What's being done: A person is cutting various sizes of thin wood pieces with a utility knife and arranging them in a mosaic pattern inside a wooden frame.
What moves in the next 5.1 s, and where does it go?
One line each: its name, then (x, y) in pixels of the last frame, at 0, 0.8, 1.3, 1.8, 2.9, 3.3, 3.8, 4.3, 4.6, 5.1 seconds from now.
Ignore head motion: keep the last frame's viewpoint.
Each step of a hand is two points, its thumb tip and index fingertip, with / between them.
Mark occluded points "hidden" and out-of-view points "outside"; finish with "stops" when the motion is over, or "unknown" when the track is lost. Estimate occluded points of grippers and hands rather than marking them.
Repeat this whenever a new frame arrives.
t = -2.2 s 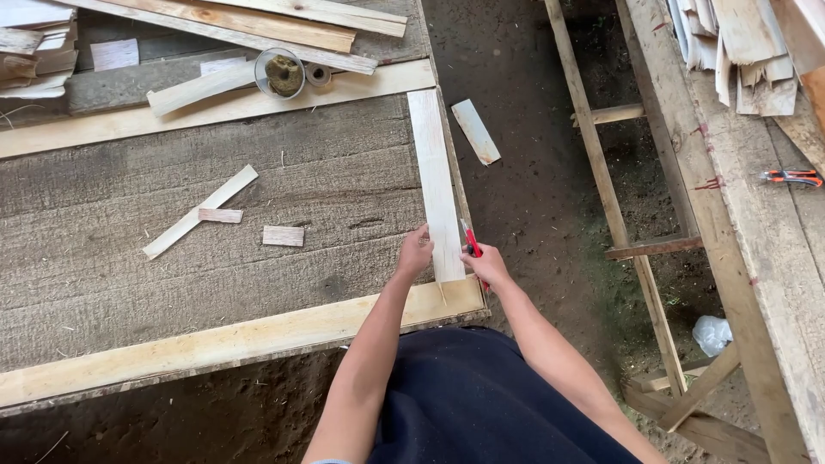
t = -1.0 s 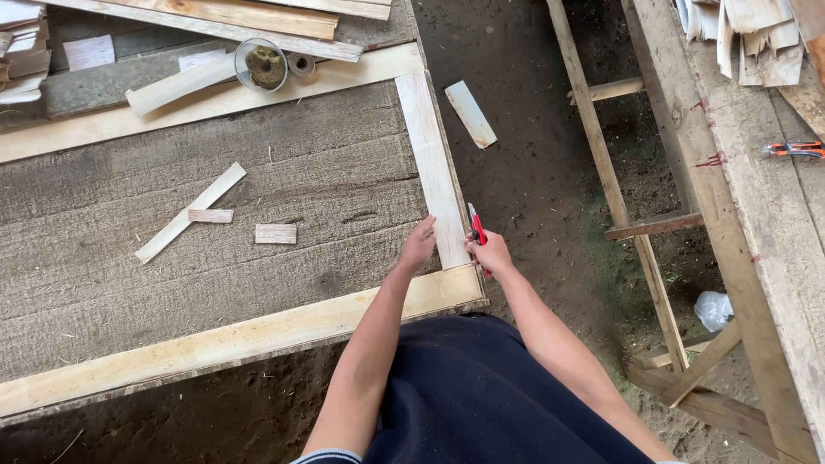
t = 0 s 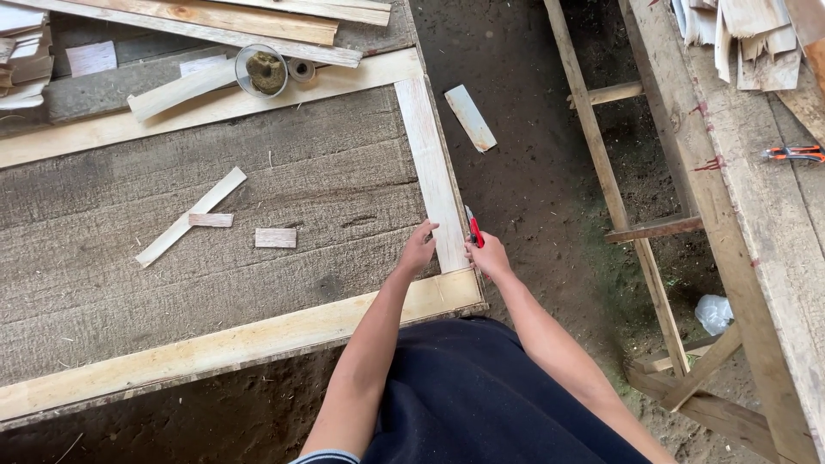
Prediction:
red utility knife: (474, 231) (431, 196) (417, 128) (411, 122) (374, 187) (358, 231) (288, 235) (295, 232) (291, 220) (279, 218)
small narrow wood scrap: (210, 220) (210, 220) (210, 220) (210, 220) (210, 220) (210, 220) (217, 217) (232, 218) (239, 215) (252, 226)
small rectangular wood scrap: (275, 237) (275, 237) (275, 237) (275, 237) (275, 237) (275, 237) (274, 235) (282, 239) (271, 222) (263, 216)
left hand: (434, 240)/(440, 223) (373, 249)/(365, 227) (371, 247)/(353, 208) (370, 245)/(354, 205) (371, 244)/(352, 209) (316, 250)/(320, 246) (219, 241)/(224, 222) (227, 232)/(226, 214) (227, 221)/(228, 219) (250, 224)/(254, 219)
right hand: (467, 245)/(465, 241) (432, 211)/(433, 209) (414, 146)/(421, 127) (408, 136)/(419, 106) (361, 195)/(365, 196) (352, 242)/(352, 242) (282, 246)/(284, 227) (289, 247)/(295, 237) (271, 233)/(283, 230) (258, 224)/(270, 222)

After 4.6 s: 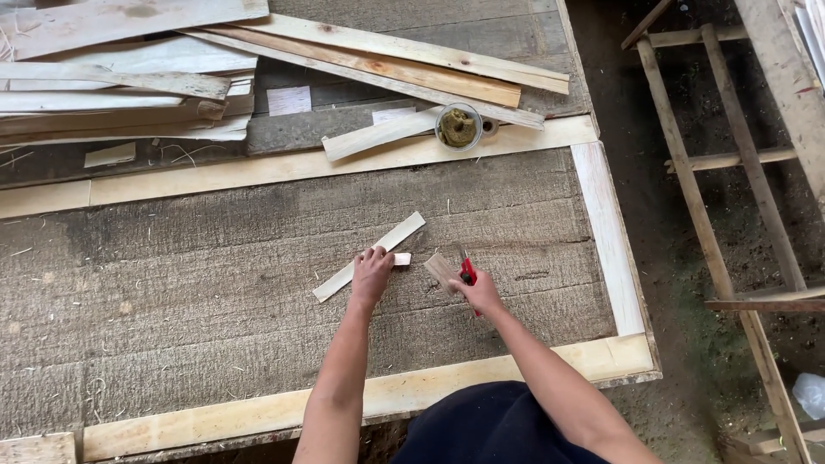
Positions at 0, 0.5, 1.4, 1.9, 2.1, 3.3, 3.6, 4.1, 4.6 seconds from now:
red utility knife: (468, 272) (460, 269) (471, 275) (482, 283) (484, 288) (470, 305) (467, 324) (490, 318) (493, 318)
narrow pale wood strip: (369, 256) (369, 256) (369, 256) (362, 254) (363, 255) (451, 322) (439, 340) (378, 438) outside
small narrow wood scrap: (397, 259) (421, 273) (364, 119) stops
small rectangular wood scrap: (442, 271) (436, 264) (349, 110) stops
left hand: (390, 265)/(391, 263) (429, 272)/(430, 267) (365, 193)/(355, 183) (364, 261)/(362, 258) (363, 267)/(359, 253) (444, 319)/(453, 309) (444, 356)/(439, 349) (394, 445)/(401, 447) outside
right hand: (448, 283)/(456, 280) (440, 273)/(446, 272) (455, 279)/(458, 277) (467, 293)/(469, 289) (470, 297)/(472, 293) (443, 315)/(451, 312) (448, 328)/(452, 329) (486, 329)/(495, 327) (493, 334)/(498, 325)

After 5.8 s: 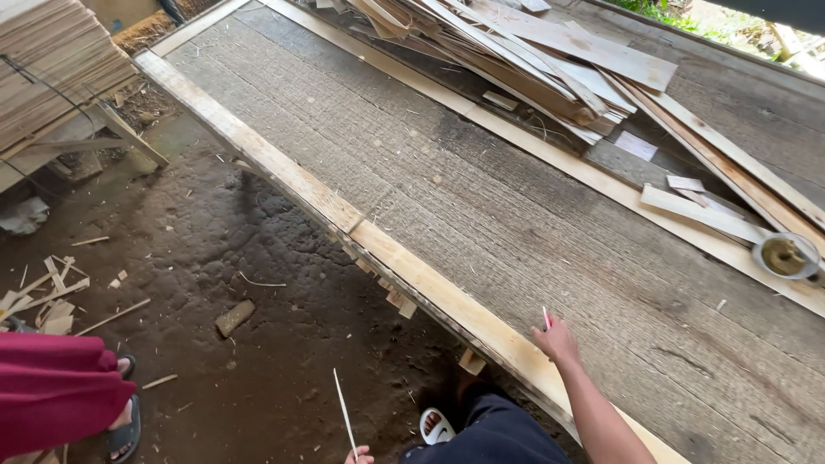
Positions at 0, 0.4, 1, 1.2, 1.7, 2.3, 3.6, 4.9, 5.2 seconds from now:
red utility knife: (548, 321) (497, 274) (417, 201) (360, 174) (318, 119) (351, 90) (344, 88) stops
narrow pale wood strip: hidden hidden (247, 222) (294, 181) (321, 129) (340, 86) stops
long white veneer strip: hidden hidden (476, 28) (476, 28) (476, 28) (476, 28) (508, 22) (485, 12) (480, 0)
long weathered veneer strip: (530, 56) (530, 56) (530, 56) (530, 56) (530, 56) (530, 56) hidden (516, 34) (518, 24)
right hand: (530, 331)/(546, 321) (525, 316)/(535, 323) (405, 199)/(408, 205) (354, 164)/(355, 169) (321, 110)/(323, 115) (417, 53)/(422, 56) (490, 18)/(499, 2) (460, 4)/outside outside

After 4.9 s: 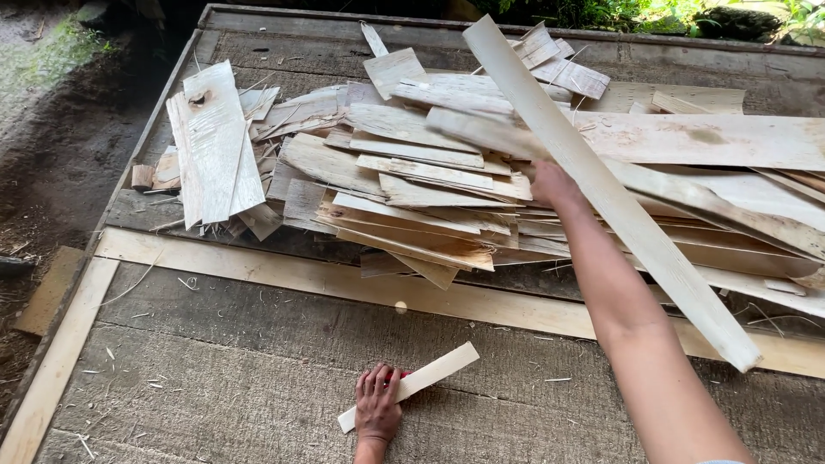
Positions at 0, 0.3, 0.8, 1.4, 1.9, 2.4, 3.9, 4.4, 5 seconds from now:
red utility knife: (402, 374) (402, 373) (404, 377) (404, 375) (405, 372) (404, 372) (405, 371) (405, 370) (395, 393)
long weathered veneer strip: (632, 178) (618, 156) stops
stack of short veneer pieces: (412, 170) (412, 170) (412, 170) (406, 147) (421, 146) (410, 165) (413, 170) (417, 153) (473, 146)
right hand: (546, 184)/(533, 167) (515, 167)/(513, 152) (438, 164)/(430, 135) (446, 147)/(429, 127) (449, 159)/(441, 162) (459, 201)/(422, 168) (448, 204)/(431, 181) (468, 185)/(444, 167) (547, 229)/(520, 190)

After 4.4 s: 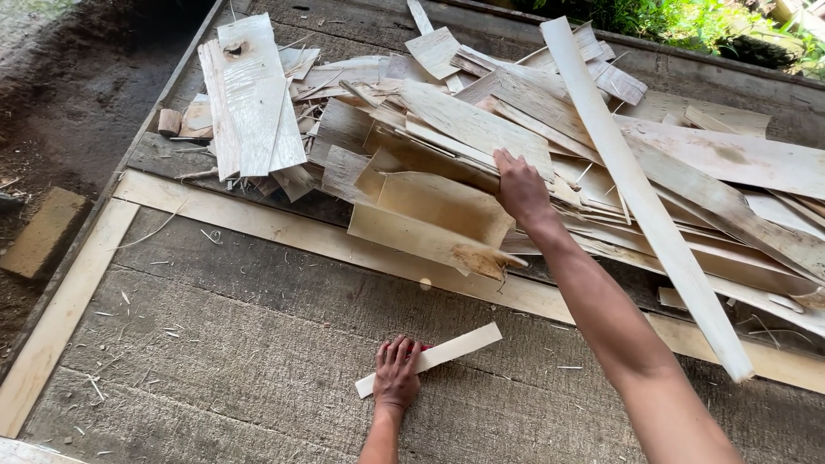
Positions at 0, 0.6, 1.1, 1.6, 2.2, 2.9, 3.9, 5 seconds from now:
red utility knife: (423, 347) (412, 368) (403, 386) (295, 375) (435, 379) (413, 373) stops
narrow pale wood strip: (429, 358) (430, 361) (378, 387) (277, 363) (418, 372) (419, 385) stops
stack of short veneer pieces: (464, 135) (536, 135) (549, 323) (457, 396) (434, 422) stops
veneer piece with ragged brown end: (432, 240) (432, 240) (432, 240) (432, 240) (432, 240) (429, 239) (504, 142) (504, 142)
wide curved veneer piece: (445, 206) (445, 206) (445, 206) (445, 206) (445, 206) (445, 206) (435, 225) (534, 152)
bunch of grayish veneer sheets: (374, 155) (374, 155) (374, 155) (374, 155) (374, 155) (374, 155) (374, 155) (414, 190)
left hand: (412, 364)/(420, 341) (414, 367)/(423, 346) (354, 402)/(371, 380) (288, 389)/(295, 377) (404, 389)/(407, 367) (410, 392)/(405, 369) stops
right hand: (518, 173)/(495, 153) (603, 223)/(584, 181) (600, 410)/(586, 365) (499, 455)/(480, 423) (457, 459)/(459, 444) (488, 228)/(487, 221) (470, 214)/(475, 207) (427, 245)/(446, 185)

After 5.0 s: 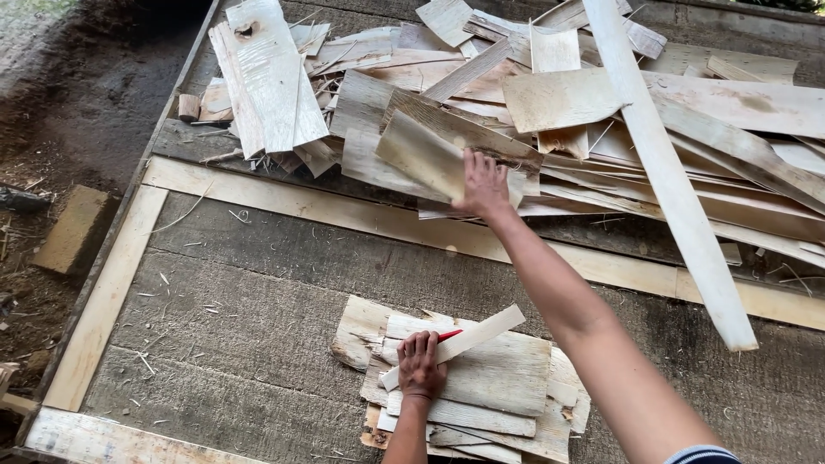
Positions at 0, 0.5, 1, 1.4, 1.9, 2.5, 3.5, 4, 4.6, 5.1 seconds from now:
bunch of grayish veneer sheets: (436, 155) (435, 158) (440, 109) (427, 156) (424, 162) (439, 125) (512, 92) (420, 124) (426, 117) (585, 158)
right hand: (450, 212)/(465, 149) (455, 214)/(462, 149) (463, 177)/(484, 116) (463, 207)/(466, 140) (446, 214)/(453, 151) (466, 177)/(484, 118) (509, 156)/(555, 108) (455, 178)/(462, 118) (454, 174)/(469, 114) (558, 223)/(606, 182)

